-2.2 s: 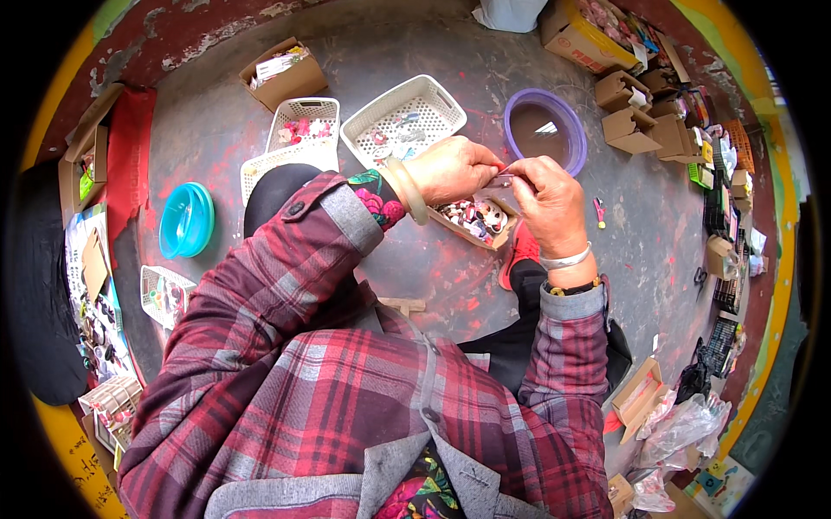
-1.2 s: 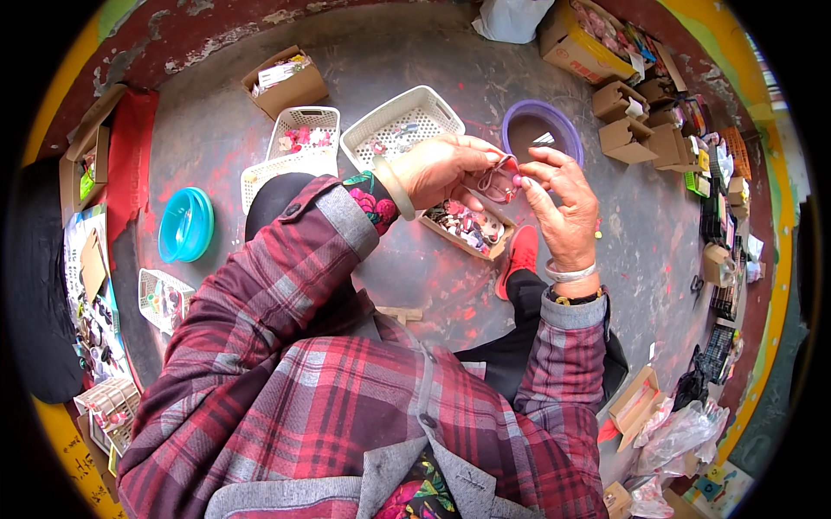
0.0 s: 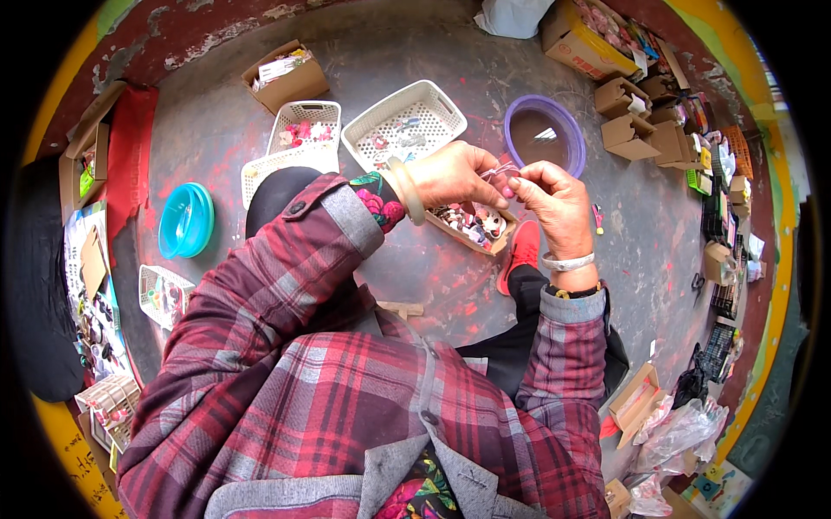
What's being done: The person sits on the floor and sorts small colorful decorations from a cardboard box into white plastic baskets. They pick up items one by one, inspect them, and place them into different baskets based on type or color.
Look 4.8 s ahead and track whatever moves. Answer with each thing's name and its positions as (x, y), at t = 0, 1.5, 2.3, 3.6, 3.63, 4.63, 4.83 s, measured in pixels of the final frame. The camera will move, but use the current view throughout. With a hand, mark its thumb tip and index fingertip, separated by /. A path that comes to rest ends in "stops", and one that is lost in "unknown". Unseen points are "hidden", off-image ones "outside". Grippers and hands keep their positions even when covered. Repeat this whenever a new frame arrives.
pink beaded hair tie: (504, 180) (516, 181) (518, 181) (517, 199) stops
left hand: (504, 205)/(506, 193) (502, 153)/(498, 172) (499, 175)/(507, 172) (509, 187)/(508, 191) stops
right hand: (517, 179)/(516, 180) (532, 168)/(522, 179) (534, 168)/(523, 177) (527, 181)/(519, 181) (528, 181)/(520, 179) (519, 189)/(521, 167) (514, 193)/(519, 173)

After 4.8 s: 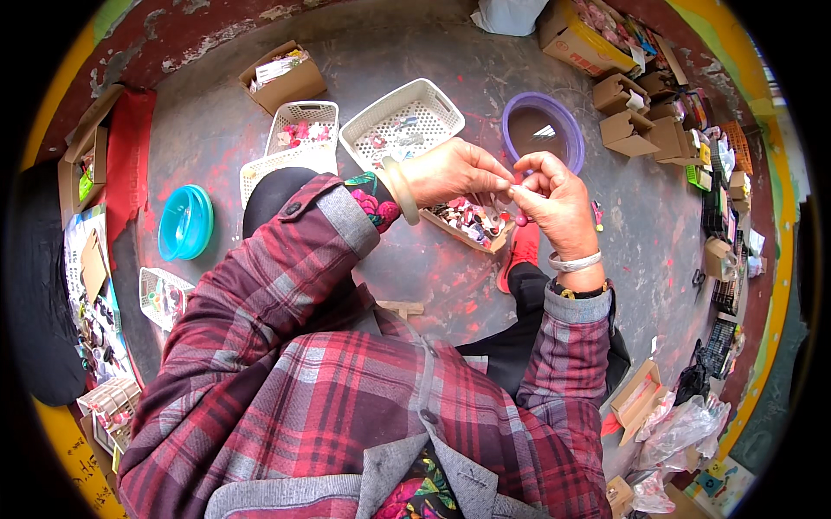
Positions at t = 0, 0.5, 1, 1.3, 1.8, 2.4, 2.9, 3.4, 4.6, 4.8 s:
pink beaded hair tie: (517, 202) (510, 197) (520, 171) (511, 166) (509, 172) (508, 177) (509, 166) (506, 172) stops
left hand: (505, 183)/(509, 186) (503, 170)/(507, 177) (501, 162)/(494, 154) (509, 167)/(504, 160) (496, 170)/(492, 169) (491, 174)/(487, 179) (490, 170)/(489, 178) (492, 173)/(490, 181) (499, 178)/(496, 183) (501, 184)/(498, 186)
right hand: (512, 190)/(517, 171) (523, 179)/(521, 177) (536, 158)/(532, 160) (525, 155)/(521, 157) (525, 158)/(522, 159) (511, 175)/(514, 161) (508, 181)/(511, 174) (520, 172)/(518, 176) (524, 173)/(526, 166) (520, 174)/(518, 167)

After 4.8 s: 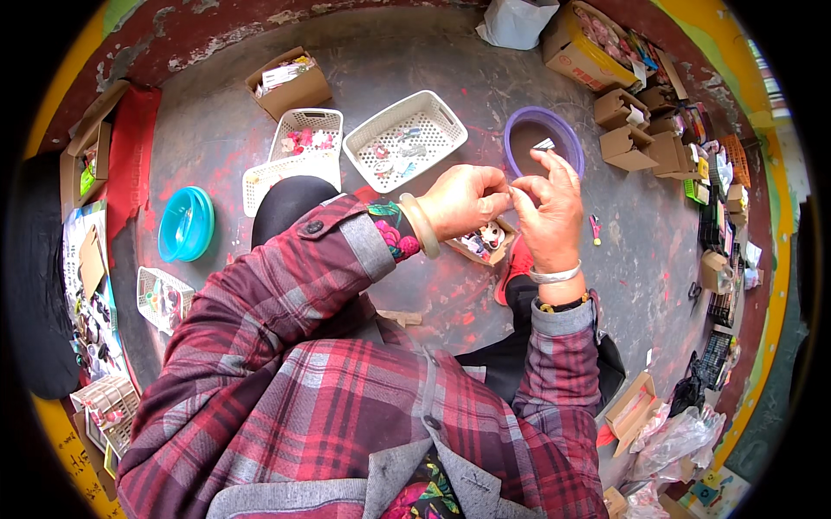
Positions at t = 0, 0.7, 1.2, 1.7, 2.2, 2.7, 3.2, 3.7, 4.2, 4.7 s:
pink beaded hair tie: (508, 193) (484, 178) (497, 185) (501, 186) (512, 195) (493, 198) (492, 198) (491, 198) (491, 198) (492, 172)
translucent red plastic strip: hidden hidden (520, 143) (536, 142) (532, 146) (515, 151) (517, 168) (519, 185) (555, 183) hidden
left hand: (505, 199)/(501, 201) (491, 163)/(495, 172) (502, 164)/(505, 173) (507, 156)/(508, 155) (504, 160)/(517, 167) (497, 153)/(509, 159) (505, 186)/(511, 187) (508, 190)/(512, 188) (497, 171)/(507, 177) (489, 158)/(500, 159)
right hand: (524, 191)/(522, 184) (532, 175)/(537, 166) (498, 189)/(509, 163) (519, 180)/(509, 177) (533, 174)/(522, 181) (540, 175)/(539, 173) (518, 186)/(520, 181) (528, 188)/(528, 186) (577, 183)/(575, 177) (543, 207)/(544, 206)

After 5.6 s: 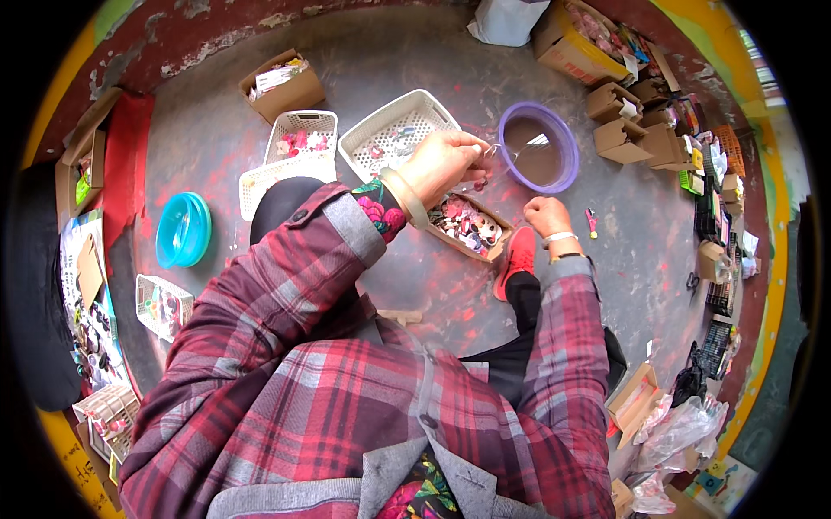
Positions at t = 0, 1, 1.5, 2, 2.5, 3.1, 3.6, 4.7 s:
pink beaded hair tie: (482, 169) (500, 200) (503, 207) (495, 194) (500, 197) (499, 201) (476, 188) hidden
left hand: (483, 152)/(492, 153) (503, 164)/(513, 169) (496, 159)/(513, 164) (501, 161)/(505, 159) (511, 173)/(514, 170) (506, 174)/(504, 176) (482, 150)/(481, 150) (380, 139)/(382, 141)
right hand: (527, 211)/(525, 208) (533, 184)/(528, 171) (540, 191)/(531, 181) (551, 184)/(548, 159) (527, 185)/(528, 181) (535, 187)/(533, 186) (534, 187)/(532, 185) (526, 186)/(523, 190)

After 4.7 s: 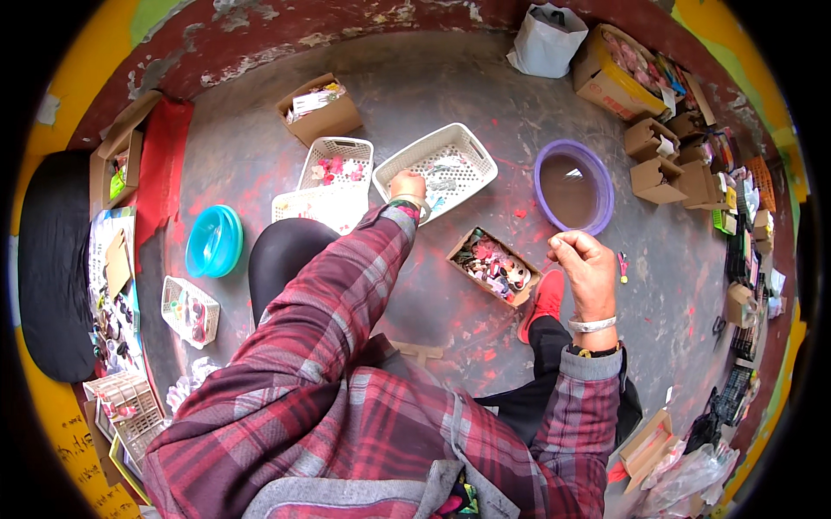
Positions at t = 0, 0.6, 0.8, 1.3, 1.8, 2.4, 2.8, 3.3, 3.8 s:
left hand: (414, 173)/(416, 174) (276, 132)/(283, 138) (270, 223)/(271, 228) (327, 222)/(327, 214) (328, 226)/(328, 220) (330, 222)/(332, 218) (335, 222)/(333, 219) (336, 219)/(335, 219) (331, 201)/(330, 199)
right hand: (554, 241)/(551, 243) (564, 248)/(560, 249) (554, 271)/(550, 273) (516, 255)/(514, 257) (507, 258)/(505, 259) (503, 258)/(501, 261) (502, 259)/(498, 262) stops

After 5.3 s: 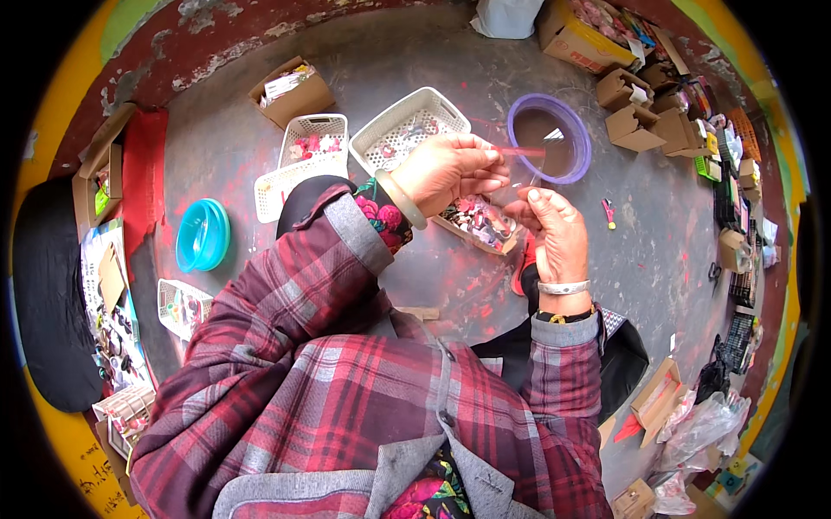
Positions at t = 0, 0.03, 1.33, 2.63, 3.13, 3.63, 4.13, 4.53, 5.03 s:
translucent red plastic strip: (519, 152) (517, 150) (518, 198) (520, 194) (502, 194) (507, 184) (538, 199) (555, 203) (562, 200)
left hand: (490, 152)/(497, 155) (489, 151)/(497, 154) (399, 247)/(398, 243) (336, 123)/(350, 115) (308, 198)/(309, 193) (419, 111)/(427, 112) (516, 181)/(520, 187) (523, 204)/(539, 192) (529, 217)/(549, 168)
right hand: (535, 192)/(524, 192) (534, 192)/(523, 191) (520, 203)/(512, 202) (525, 201)/(517, 201) (504, 198)/(499, 199) (510, 188)/(494, 193) (557, 203)/(543, 202) (577, 197)/(541, 204) (557, 214)/(551, 209)

